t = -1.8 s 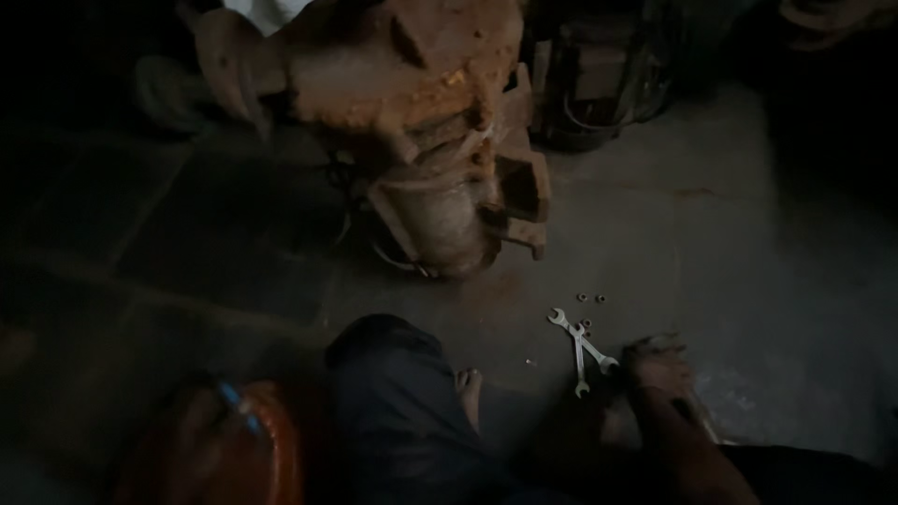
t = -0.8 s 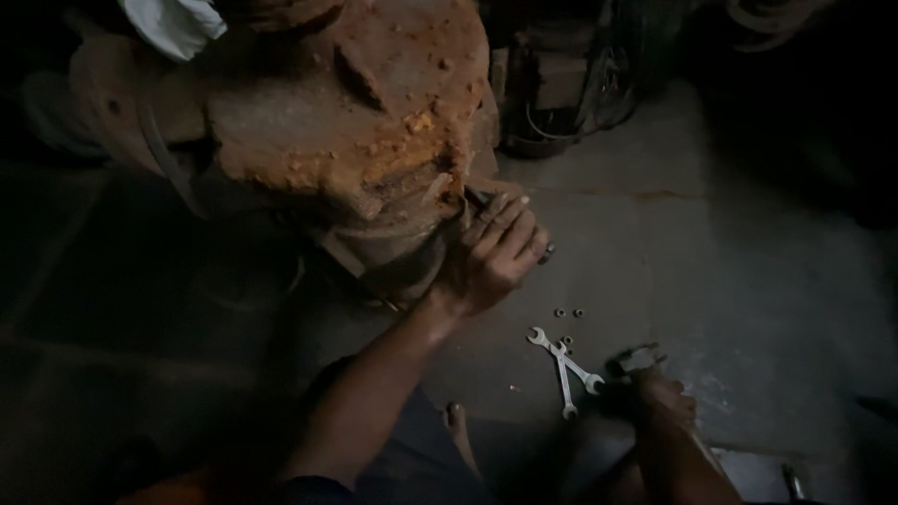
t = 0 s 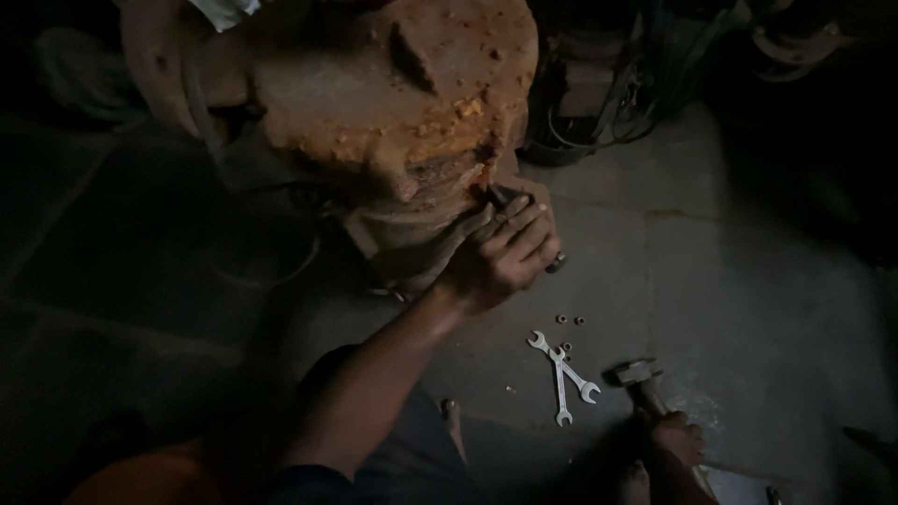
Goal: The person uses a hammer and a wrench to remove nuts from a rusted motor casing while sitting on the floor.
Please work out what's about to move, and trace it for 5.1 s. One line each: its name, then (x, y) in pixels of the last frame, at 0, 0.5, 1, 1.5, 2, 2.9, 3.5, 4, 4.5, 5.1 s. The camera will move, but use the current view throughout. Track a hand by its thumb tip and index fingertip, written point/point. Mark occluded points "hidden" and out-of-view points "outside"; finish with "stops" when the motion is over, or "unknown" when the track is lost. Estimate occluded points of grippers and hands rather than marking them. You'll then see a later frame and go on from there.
sledge hammer with wooden handle: (654, 407) (646, 384) (731, 323) (573, 337) (726, 426) (649, 358) (633, 353) (641, 355) (632, 363) (728, 373)
left hand: (540, 243)/(545, 239) (535, 237)/(543, 229) (534, 234)/(544, 221) (528, 239)/(541, 224) (528, 235)/(542, 217) (527, 251)/(538, 236) (533, 246)/(538, 235) (529, 247)/(543, 234) (515, 243)/(537, 228) (522, 245)/(541, 226)
right hand: (643, 407)/(673, 419) (636, 375)/(645, 388) (654, 330)/(645, 316) (551, 353)/(549, 334) (562, 365)/(567, 354) (587, 363)/(589, 357) (578, 368)/(582, 350) (581, 362)/(584, 354) (578, 369)/(581, 356) (608, 404)/(612, 400)

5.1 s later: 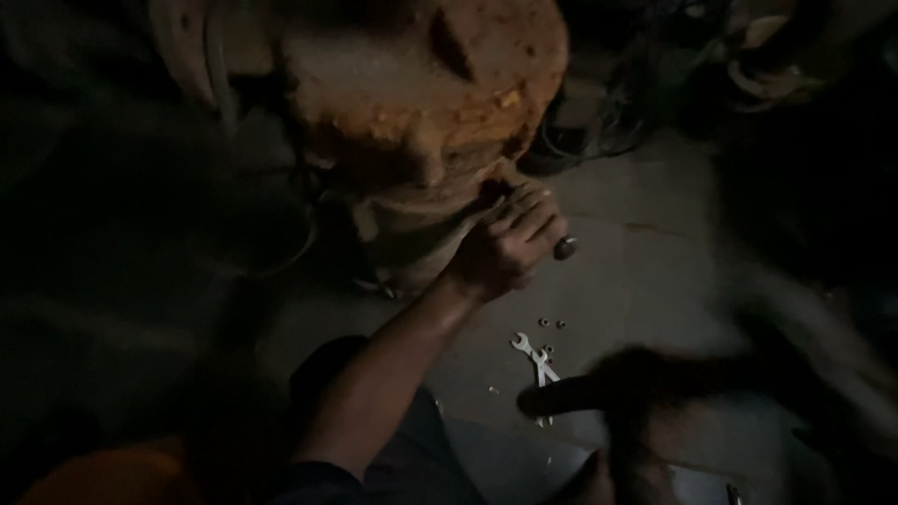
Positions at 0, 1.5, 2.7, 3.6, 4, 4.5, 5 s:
sledge hammer with wooden handle: (709, 379) (719, 400) (732, 437) (674, 343) (653, 361) (634, 360) (592, 354)
steel chisel: (533, 216) (534, 227) (539, 218) (541, 233) (539, 234) stops
left hand: (537, 234)/(559, 215) (550, 244)/(564, 231) (529, 237)/(562, 215) (553, 253)/(561, 238) (549, 248)/(562, 230) (550, 245)/(557, 226) (538, 244)/(558, 227)
right hand: (592, 402)/(596, 399) (619, 387)/(619, 364) (618, 430)/(639, 428) (586, 355)/(599, 338) (592, 375)/(593, 354) (584, 381)/(571, 361) (550, 369)/(562, 345)

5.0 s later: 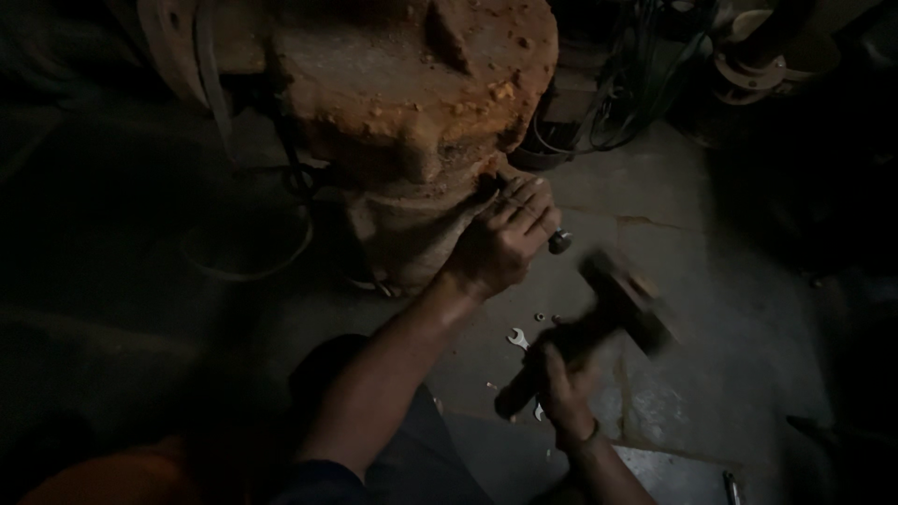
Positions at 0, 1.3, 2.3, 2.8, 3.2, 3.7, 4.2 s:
sledge hammer with wooden handle: (589, 331) (677, 309) (619, 327) (717, 425) (676, 309) (688, 314) (667, 313)
steel chisel: (529, 210) (534, 223) (530, 205) (528, 204) (528, 192) (533, 217) (532, 210)
left hand: (533, 224)/(552, 206) (544, 245)/(561, 225) (546, 216)/(554, 196) (541, 214)/(552, 193) (535, 221)/(550, 184) (548, 232)/(554, 218) (551, 217)/(551, 205)
right hand: (549, 347)/(559, 325) (616, 327)/(614, 318) (557, 343)/(557, 333) (579, 412)/(592, 408) (612, 327)/(610, 333) (618, 332)/(620, 323) (603, 332)/(601, 324)

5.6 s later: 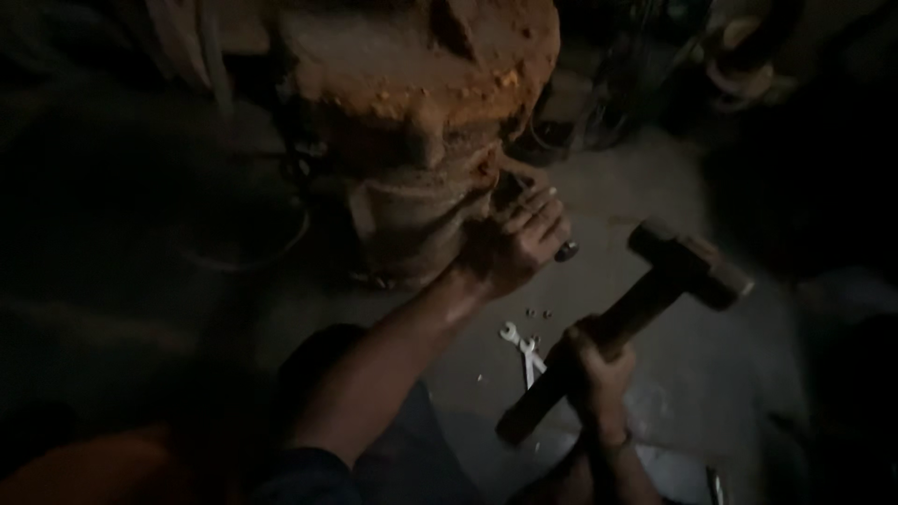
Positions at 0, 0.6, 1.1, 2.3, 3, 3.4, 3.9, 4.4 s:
sledge hammer with wooden handle: (638, 306) (653, 307) (659, 309) (652, 299) (636, 384) (673, 362) stops
silver open-ended wrench: (529, 373) (529, 373) (529, 373) (529, 373) (529, 373) (562, 385) (640, 277) (534, 229)
left hand: (541, 233)/(555, 212) (570, 211)/(572, 197) (566, 211)/(567, 194) (456, 189)/(456, 171) (413, 243)/(410, 200) (456, 181)/(434, 132) (464, 173)/(439, 120) (465, 165)/(439, 114)
right hand: (573, 331)/(577, 325) (590, 335)/(596, 329) (593, 344)/(597, 337) (617, 329)/(611, 325) (592, 428)/(592, 434) (529, 419)/(536, 405) (578, 323)/(567, 317) (480, 266)/(459, 268)

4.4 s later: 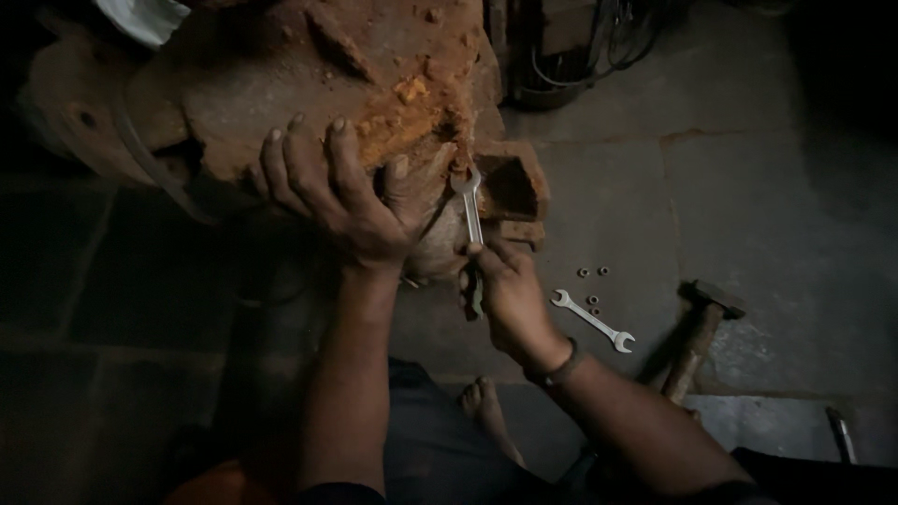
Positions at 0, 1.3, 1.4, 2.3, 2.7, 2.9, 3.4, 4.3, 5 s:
silver open-ended wrench: (474, 236) (498, 186) (504, 174) (477, 74) (494, 84) (501, 90) (528, 66) (447, 162) (564, 20)
left hand: (397, 162)/(340, 119) (398, 153)/(352, 113) (396, 153)/(348, 110) (439, 151)/(398, 121) (405, 132)/(348, 96) (405, 145)/(351, 114) (398, 146)/(341, 116) (400, 148)/(343, 118) (404, 158)/(350, 120)
right hand: (476, 245)/(456, 252) (524, 194)/(520, 209) (541, 188)/(531, 203) (511, 197)/(513, 194) (538, 137)/(553, 139) (514, 87)/(522, 72) (598, 173)/(588, 193) (465, 234)/(451, 242) (609, 86)/(599, 108)

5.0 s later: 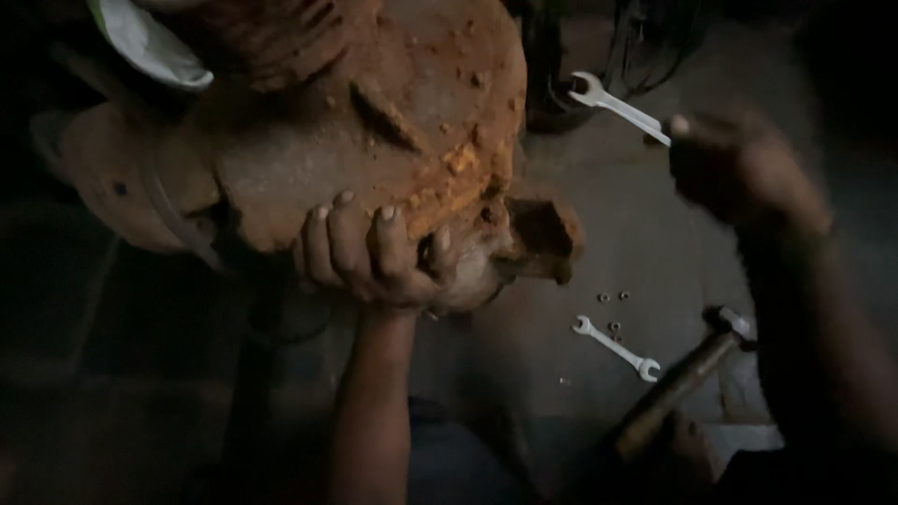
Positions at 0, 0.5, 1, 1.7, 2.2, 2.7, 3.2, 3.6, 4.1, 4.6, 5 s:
silver open-ended wrench: (648, 126) (546, 276) (537, 274) (566, 195) (600, 143) (554, 269) (510, 275) (510, 268) (572, 222) (528, 287) (477, 284)
left hand: (445, 236)/(389, 204) (443, 226)/(391, 199) (439, 227)/(384, 201) (442, 212)/(389, 191) (482, 212)/(424, 196) (444, 229)/(389, 210) (444, 215)/(384, 193) (441, 222)/(390, 196) (443, 221)/(393, 198) (434, 225)/(379, 202) (427, 229)/(373, 203)
right hand: (658, 135)/(644, 155) (562, 291)/(550, 301) (547, 284)/(533, 272) (578, 188)/(570, 192) (591, 114)/(592, 86) (552, 285)/(537, 294) (508, 280)/(490, 297) (508, 272)/(492, 293) (570, 219)/(569, 236) (531, 289)/(520, 303) (470, 287)/(455, 298)

